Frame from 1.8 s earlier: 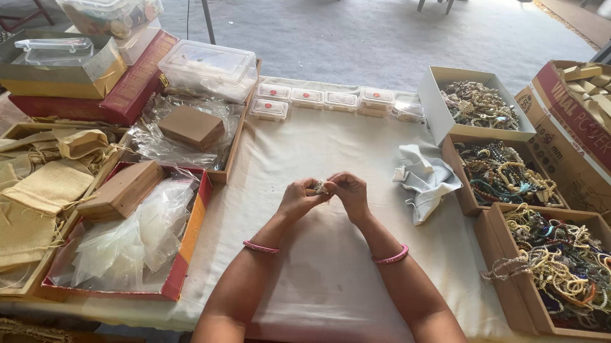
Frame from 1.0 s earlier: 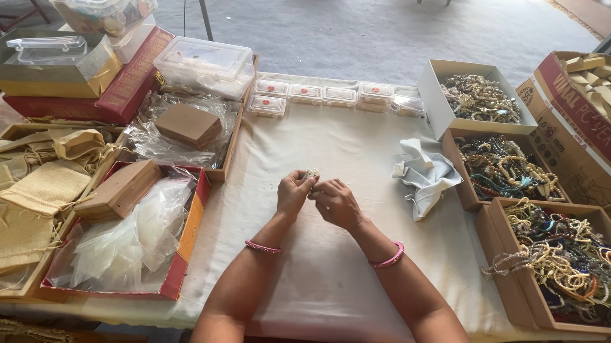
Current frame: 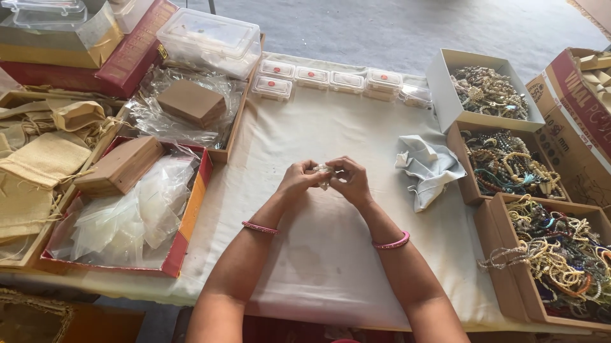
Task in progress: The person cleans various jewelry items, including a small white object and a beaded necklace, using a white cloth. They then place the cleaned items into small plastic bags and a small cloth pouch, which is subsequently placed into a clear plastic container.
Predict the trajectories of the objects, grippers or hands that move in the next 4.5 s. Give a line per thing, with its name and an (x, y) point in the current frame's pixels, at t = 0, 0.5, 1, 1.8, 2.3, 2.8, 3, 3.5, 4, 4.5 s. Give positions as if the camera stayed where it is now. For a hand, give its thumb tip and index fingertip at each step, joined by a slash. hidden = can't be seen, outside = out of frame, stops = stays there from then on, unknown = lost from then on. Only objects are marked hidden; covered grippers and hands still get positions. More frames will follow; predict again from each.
cream beaded necklace: (324, 175) (326, 173) (314, 167) (320, 172) (324, 174) (328, 176) (330, 177) (331, 180) (325, 174) (326, 173)
white cleaning cloth: (429, 170) (432, 168) (321, 152) (318, 147) (305, 158) (302, 154) (332, 153) (326, 154) (312, 158) (306, 146)
left hand: (327, 173)/(323, 171) (325, 168)/(325, 162) (319, 166)/(321, 160) (320, 167)/(323, 163) (305, 152)/(307, 149) (312, 165)/(315, 157) (331, 174)/(335, 167) (333, 175)/(338, 167) (329, 172)/(332, 169) (319, 163)/(324, 161)
right hand: (330, 177)/(327, 163) (406, 155)/(429, 143) (324, 176)/(319, 166) (336, 172)/(322, 151) (328, 179)/(311, 168) (318, 174)/(311, 162) (347, 159)/(343, 156) (341, 160)/(339, 156) (329, 168)/(331, 156) (312, 179)/(312, 156)

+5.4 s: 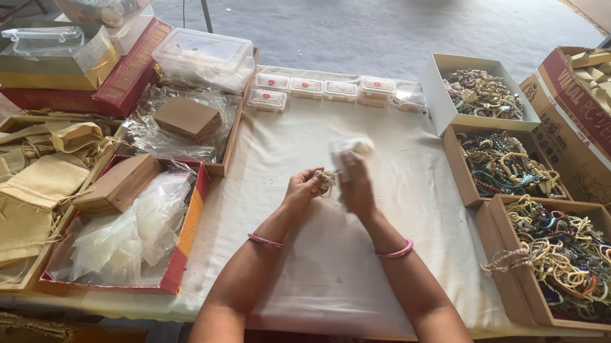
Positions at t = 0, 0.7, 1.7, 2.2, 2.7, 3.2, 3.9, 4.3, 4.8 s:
cream beaded necklace: (326, 181) (323, 176) (326, 183) (324, 183) (321, 184) (323, 186) (354, 167) stops
white cleaning cloth: (350, 155) (433, 176) stops
small clear plastic bag: hidden hidden hidden hidden hidden hidden (292, 145) (307, 163) (314, 167)
left hand: (319, 175)/(324, 169) (317, 174)/(323, 163) (205, 211)/(195, 201) (176, 166)/(174, 163) (179, 146)/(182, 149) (184, 135)/(180, 133) (275, 135)/(274, 124) (293, 170)/(278, 154) (320, 190)/(316, 175)
right hand: (341, 171)/(344, 152) (324, 178)/(337, 147) (334, 169)/(323, 170) (331, 171)/(320, 169) (327, 172)/(317, 170) (330, 172)/(318, 170) (374, 155)/(363, 154) stops

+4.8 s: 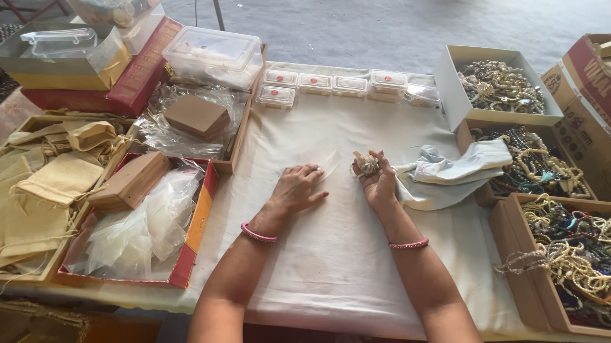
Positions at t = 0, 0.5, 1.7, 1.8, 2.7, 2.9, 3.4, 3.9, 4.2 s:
cream beaded necklace: (365, 166) (363, 165) (361, 167) (360, 166) (333, 183) (333, 183) (338, 189) (332, 190) (330, 184)
small clear plastic bag: (319, 166) (310, 174) (275, 175) (283, 177) (287, 179) (288, 179) (288, 182) (272, 175) (288, 174)
left hand: (325, 189)/(321, 174) (332, 183)/(313, 167) (310, 173)/(314, 166) (311, 173)/(313, 167) (315, 169)/(315, 158) (312, 168)/(312, 161) (324, 176)/(316, 168) (299, 168)/(306, 157) (323, 185)/(328, 168)
right hand: (383, 152)/(371, 152) (380, 152)/(370, 151) (374, 154)/(366, 151) (372, 155)/(365, 151) (334, 171)/(332, 170) (334, 172)/(332, 169) (332, 172)/(330, 168) (327, 180)/(324, 175) (338, 167)/(329, 168)

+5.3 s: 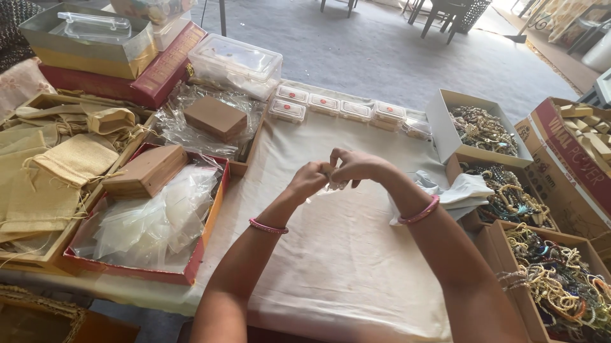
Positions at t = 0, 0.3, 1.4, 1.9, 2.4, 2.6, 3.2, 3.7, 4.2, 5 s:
cream beaded necklace: (330, 177) (330, 190) (328, 200) (327, 189) (318, 188) (320, 187) (319, 191) (330, 186) (328, 190) (330, 193)
small clear plastic bag: (327, 187) (327, 189) (331, 190) (338, 171) (336, 183) (338, 187) (340, 188) (349, 181) (346, 182) (350, 185)
left hand: (332, 179)/(336, 177) (320, 169)/(335, 163) (324, 179)/(322, 172) (324, 178)/(328, 175) (323, 178)/(325, 171) (327, 181)/(329, 174) (323, 178)/(326, 176) (329, 179)/(331, 172) (329, 180)/(330, 174) (330, 186)/(332, 175)
right hand: (332, 182)/(333, 166) (344, 188)/(329, 174) (346, 181)/(350, 179) (354, 172)/(355, 166) (357, 186)/(348, 178) (362, 179)/(359, 180) (363, 186)/(367, 166) (391, 173)/(372, 166) (359, 187)/(360, 172) (372, 184)/(365, 180)

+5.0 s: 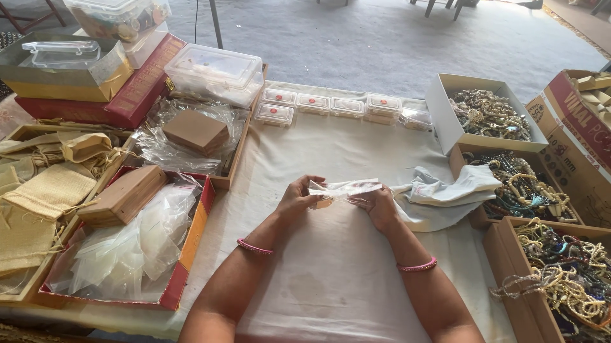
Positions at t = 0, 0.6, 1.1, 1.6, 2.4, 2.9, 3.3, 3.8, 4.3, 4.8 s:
cream beaded necklace: (323, 200) (325, 203) (335, 203) (324, 202) (325, 200) (324, 188) (335, 200) (330, 202) (330, 205) (332, 208)
small clear plastic bag: (344, 190) (338, 195) (340, 191) (340, 187) (347, 194) (340, 177) (336, 188) (333, 193) (334, 196) (332, 202)
left hand: (322, 194)/(324, 181) (324, 190)/(324, 186) (326, 191)/(340, 182) (325, 188)/(327, 185) (319, 188)/(325, 182) (316, 188)/(321, 185) (331, 195)/(333, 190) (328, 193)/(321, 165) (330, 194)/(334, 192) (328, 198)/(331, 194)
right hand: (366, 187)/(359, 184) (364, 185)/(359, 187) (358, 179)/(363, 165) (358, 188)/(359, 167) (361, 190)/(360, 183) (352, 187)/(343, 182) (348, 191)/(344, 185) (340, 195)/(342, 193) (340, 196)/(338, 193) (337, 201)/(332, 193)

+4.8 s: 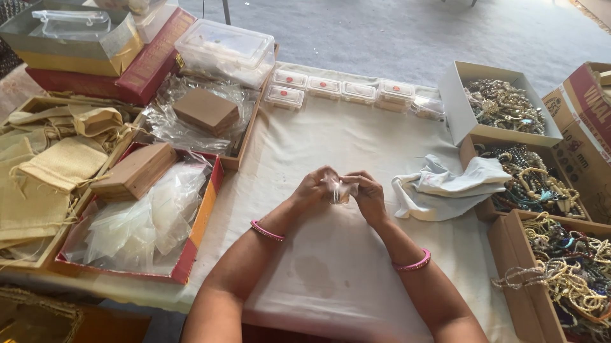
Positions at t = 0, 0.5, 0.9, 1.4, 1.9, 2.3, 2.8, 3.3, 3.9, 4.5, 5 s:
cream beaded necklace: (339, 194) (332, 190) (337, 190) (328, 188) (346, 182) (348, 184) (348, 186) (343, 187) (356, 173) (351, 176) (333, 200)
small clear plastic bag: (340, 189) (336, 189) (337, 185) (327, 185) (345, 180) (347, 181) (347, 184) (343, 185) (356, 172) (350, 174) (333, 200)
beige drawstring pouch: hidden hidden hidden hidden hidden (4, 184) outside (152, 115) (317, 166) stops
left hand: (335, 185)/(339, 181) (323, 181)/(328, 178) (337, 176)/(337, 169) (329, 176)/(326, 168) (158, 156)/(162, 152) outside outside (201, 84)/(194, 79) (304, 169)/(303, 152) (321, 181)/(317, 180) (327, 183)/(324, 181)
right hand: (345, 188)/(340, 180) (335, 204)/(333, 179) (346, 183)/(339, 182) (335, 182)/(331, 172) (351, 174)/(350, 167) (354, 176)/(352, 169) (354, 179)/(352, 172) (352, 181)/(347, 173) (367, 168)/(364, 162) (361, 176)/(360, 166) (336, 191)/(334, 184)

